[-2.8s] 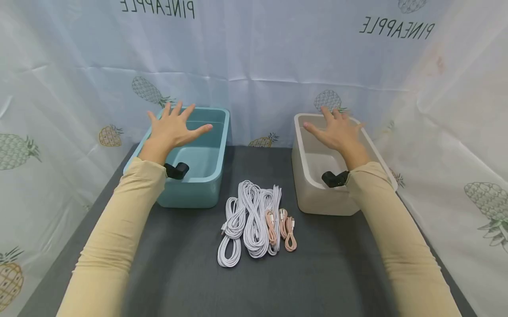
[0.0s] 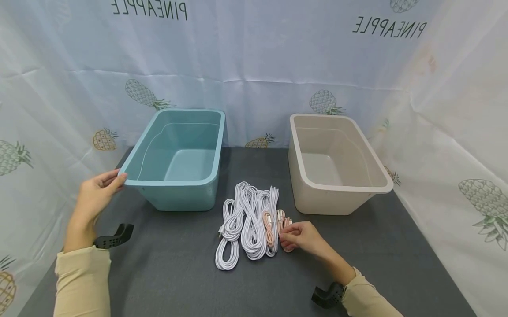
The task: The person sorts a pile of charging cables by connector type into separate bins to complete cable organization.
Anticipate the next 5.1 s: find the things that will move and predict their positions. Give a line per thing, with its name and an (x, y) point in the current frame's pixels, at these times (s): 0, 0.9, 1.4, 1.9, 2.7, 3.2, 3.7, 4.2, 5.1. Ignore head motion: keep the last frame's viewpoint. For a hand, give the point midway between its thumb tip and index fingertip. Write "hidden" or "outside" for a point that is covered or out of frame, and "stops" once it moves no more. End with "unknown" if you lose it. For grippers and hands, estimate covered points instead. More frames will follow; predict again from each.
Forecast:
white coiled charging cable: (271, 217) (272, 218) (279, 217) (278, 205) (261, 218) (259, 197) (239, 168) (213, 141) (206, 165)
right hand: (280, 239) (273, 245) (286, 235) (290, 226) (268, 239) (269, 219) (247, 188) (216, 158) (215, 153)

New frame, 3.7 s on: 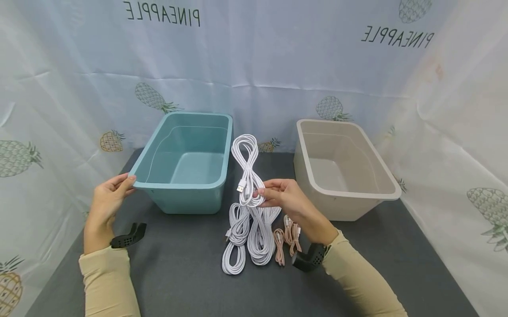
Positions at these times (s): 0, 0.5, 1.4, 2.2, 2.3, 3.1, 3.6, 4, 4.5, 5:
white coiled charging cable: (248, 172) (223, 145) (216, 168) stops
white coiled charging cable: (262, 232) (262, 232) (262, 232) (262, 232) (262, 232) (262, 232) (262, 232) (273, 228) stops
right hand: (257, 192) (227, 161) (225, 156) (244, 184) (246, 187) (268, 216) (275, 230) (271, 236) stops

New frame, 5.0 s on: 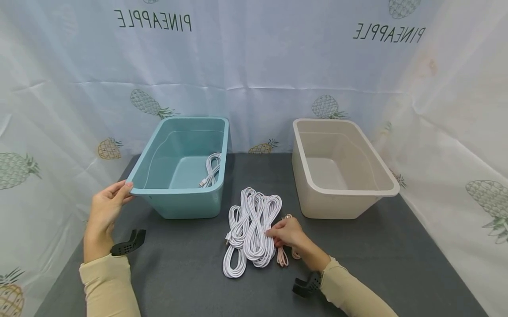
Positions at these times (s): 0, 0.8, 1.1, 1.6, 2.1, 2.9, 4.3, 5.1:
white coiled charging cable: (263, 226) (273, 225) (271, 221) (263, 208) (251, 190) (223, 163) (197, 172) (197, 172)
right hand: (267, 238) (277, 231) (274, 227) (268, 213) (255, 195) (227, 165) (207, 148) (220, 165)

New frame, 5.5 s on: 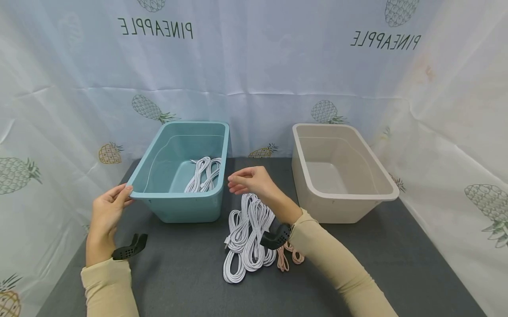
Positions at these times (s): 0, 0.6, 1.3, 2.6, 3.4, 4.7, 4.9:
white coiled charging cable: (256, 235) (256, 235) (256, 235) (257, 235) (260, 229) (248, 187) (242, 180)
right hand: (228, 180) (240, 200) (257, 221) (257, 243) (261, 234) (253, 186) (247, 178)

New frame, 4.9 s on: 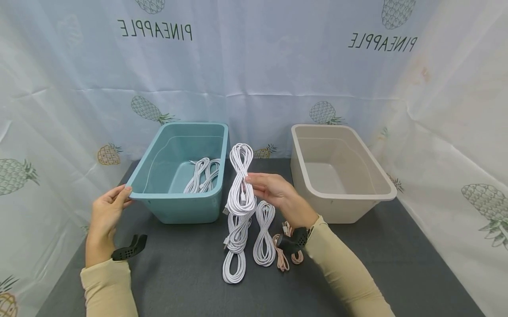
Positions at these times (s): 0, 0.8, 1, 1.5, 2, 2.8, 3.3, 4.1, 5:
white coiled charging cable: (241, 180) (206, 155) (201, 151) (184, 178) stops
right hand: (246, 178) (209, 152) (202, 149) (191, 149) (197, 153) (211, 163) (221, 176) (239, 202) (250, 230)

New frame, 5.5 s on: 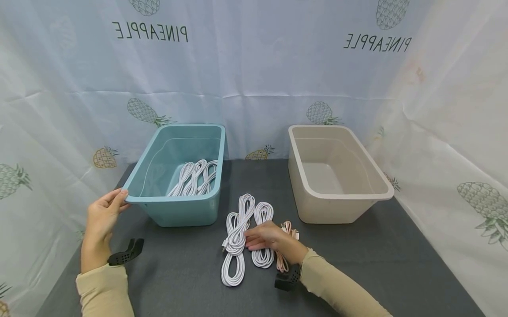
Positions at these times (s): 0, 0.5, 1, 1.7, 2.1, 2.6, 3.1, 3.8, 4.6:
white coiled charging cable: (240, 225) (240, 225) (245, 217) (248, 204) (245, 188) (238, 172) (222, 163) (205, 154) (199, 179)
right hand: (243, 239) (241, 241) (245, 232) (250, 219) (249, 201) (244, 184) (226, 173) (206, 159) (204, 156)

